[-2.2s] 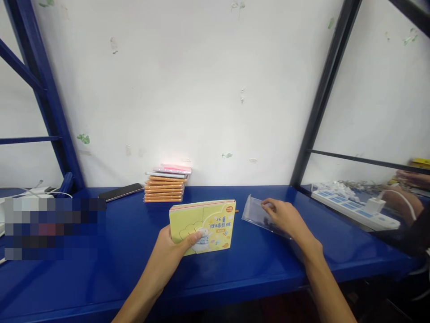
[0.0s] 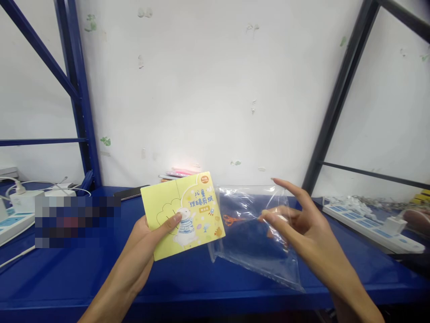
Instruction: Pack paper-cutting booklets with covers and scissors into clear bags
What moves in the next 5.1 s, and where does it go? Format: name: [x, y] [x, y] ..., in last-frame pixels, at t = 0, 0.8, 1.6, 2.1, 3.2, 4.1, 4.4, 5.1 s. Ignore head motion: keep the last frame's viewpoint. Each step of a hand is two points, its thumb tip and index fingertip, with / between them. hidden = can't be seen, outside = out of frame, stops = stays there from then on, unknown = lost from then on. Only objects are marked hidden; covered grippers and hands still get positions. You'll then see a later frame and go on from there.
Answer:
yellow booklet cover: [183, 215] [187, 225] [209, 248] [218, 215] [199, 235] [201, 241] [203, 242] [201, 245]
stack of colored paper sheets: hidden hidden [199, 292] [219, 189] [198, 209] [199, 218] [202, 220] [196, 225]
clear plastic bag: [257, 235] [258, 231] [230, 220] [216, 237] [199, 235] [201, 241] stops
orange scissors: [235, 220] [235, 220] hidden hidden [229, 236] [238, 223] [246, 214] [222, 222]
left hand: [185, 211]/[178, 200] [190, 217]/[190, 205] [188, 241]/[195, 232] [203, 223]/[200, 211] [185, 208]/[180, 211] [189, 223]/[188, 224] [191, 226]/[191, 226] [194, 230]/[194, 224]
right hand: [267, 208]/[273, 180] [267, 205]/[271, 179] [240, 232]/[225, 224] [230, 218]/[222, 209] [235, 235]/[238, 239] [220, 232]/[219, 230] [226, 222]/[231, 217] [212, 234]/[215, 211]

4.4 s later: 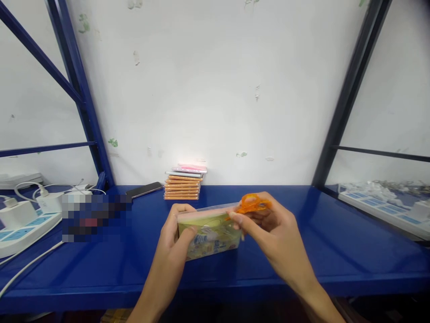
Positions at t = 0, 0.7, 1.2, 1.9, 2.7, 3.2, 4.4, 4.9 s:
orange scissors: [252, 205] [228, 215] [228, 221] [219, 241] [213, 255] stops
left hand: [197, 220]/[197, 219] [200, 223]/[200, 218] [199, 220]/[198, 216] [198, 217]/[196, 211] [201, 215]/[199, 207] [198, 213]/[194, 205] [195, 217]/[203, 214] [195, 215]/[202, 212]
right hand: [232, 214]/[236, 209] [218, 227]/[221, 204] [222, 221]/[218, 217] [228, 217]/[219, 220] [245, 209]/[238, 210] [245, 216]/[238, 211] [239, 213]/[236, 212] [235, 211]/[232, 212]

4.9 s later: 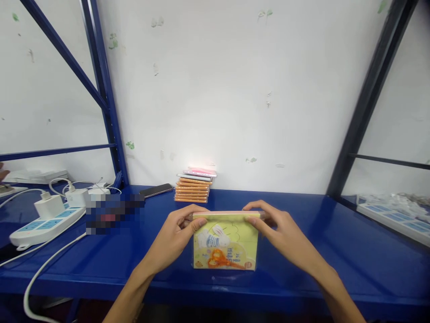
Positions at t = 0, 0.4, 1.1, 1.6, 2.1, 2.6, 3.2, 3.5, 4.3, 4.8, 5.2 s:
yellow booklet cover: [225, 242] [225, 254] [202, 168] [200, 169] stops
clear plastic bag: [225, 242] [225, 254] [202, 168] [200, 169] stops
orange scissors: [222, 260] [226, 282] hidden hidden hidden hidden hidden hidden hidden hidden hidden
left hand: [208, 217]/[214, 215] [201, 210]/[209, 220] [157, 198]/[163, 201] [166, 200]/[172, 206] [168, 201]/[173, 207] [168, 200]/[172, 208] [181, 225]/[170, 215] [181, 226]/[169, 214] unknown
right hand: [247, 216]/[243, 217] [242, 211]/[236, 221] [214, 157]/[214, 158] unknown

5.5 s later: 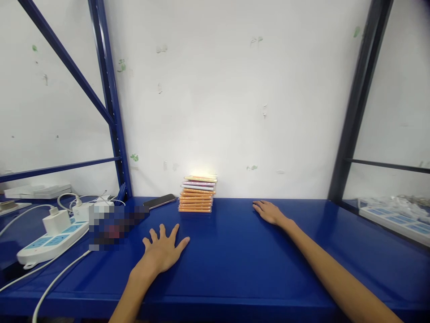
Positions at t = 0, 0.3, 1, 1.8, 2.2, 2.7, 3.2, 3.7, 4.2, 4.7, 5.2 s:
right hand: [254, 210]/[254, 205] [254, 210]/[254, 205] [254, 211]/[254, 205] [254, 210]/[254, 204] [254, 210]/[254, 204] [254, 210]/[253, 204] [254, 210]/[253, 204] [254, 210]/[254, 204] [254, 210]/[254, 204] [251, 207]/[251, 203] [215, 182]/[216, 183]

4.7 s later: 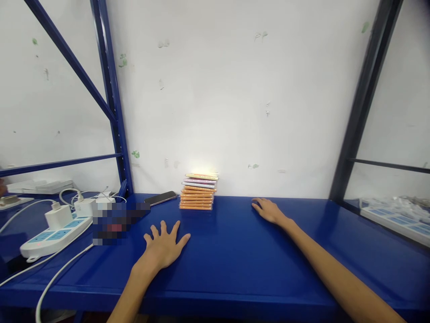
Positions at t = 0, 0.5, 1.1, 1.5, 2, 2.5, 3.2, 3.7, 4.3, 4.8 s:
yellow booklet cover: [202, 176] [202, 175] [225, 175] [258, 240] [258, 247] [257, 246] [261, 252] [250, 232] [222, 222] [234, 230]
clear plastic bag: [202, 176] [202, 175] [225, 175] [258, 240] [254, 248] [252, 247] [256, 253] [249, 233] [276, 221] [284, 218]
orange scissors: hidden hidden [226, 180] [267, 239] [268, 257] [267, 254] [270, 256] [255, 226] [231, 219] [249, 221]
left hand: [188, 232]/[176, 221] [188, 232]/[176, 222] [187, 232]/[176, 222] [223, 229]/[214, 209] [222, 224]/[214, 221] [217, 227]/[212, 224] [233, 236]/[232, 235] [223, 227]/[220, 228] [209, 222]/[199, 222] [213, 225]/[206, 225]
right hand: [251, 206]/[251, 201] [216, 180]/[217, 180] [236, 176]/[235, 179] [265, 207]/[270, 221] [267, 220]/[269, 235] [266, 219]/[270, 234] [265, 218]/[273, 234] [261, 223]/[255, 234] [291, 208]/[297, 205] [244, 222]/[246, 204]

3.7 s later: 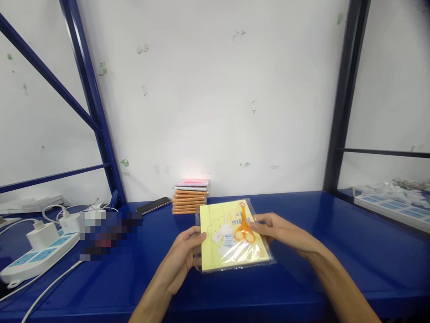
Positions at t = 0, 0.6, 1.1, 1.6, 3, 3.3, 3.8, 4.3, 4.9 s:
yellow booklet cover: [232, 236] [206, 228] [217, 235] [217, 233] [304, 236] stops
clear plastic bag: [235, 236] [268, 219] [258, 210] stops
orange scissors: [244, 227] [221, 222] [240, 222] hidden [249, 225] stops
pink paper-cutting booklet: [195, 180] [195, 180] [195, 180] [195, 180] [195, 180] [195, 180] [204, 180] [239, 221] [249, 239]
pink scissors: hidden hidden hidden hidden hidden hidden [204, 179] [245, 218] [262, 232]
clear plastic bag: hidden hidden hidden hidden [193, 182] [193, 182] [200, 180] [231, 223] [244, 240]
left hand: [211, 231]/[209, 232] [196, 228]/[188, 228] [199, 230]/[195, 231] [200, 232]/[197, 229] [194, 233]/[192, 244] [190, 234]/[191, 235] [188, 234]/[191, 235] [199, 227]/[202, 212] [215, 236]/[211, 229]
right hand: [248, 224]/[245, 235] [282, 204]/[289, 200] [233, 224]/[236, 205] [237, 218]/[238, 234] [239, 200]/[240, 214] [198, 186]/[202, 180] [214, 179]/[215, 179] [255, 204]/[258, 205] [260, 211]/[262, 210]

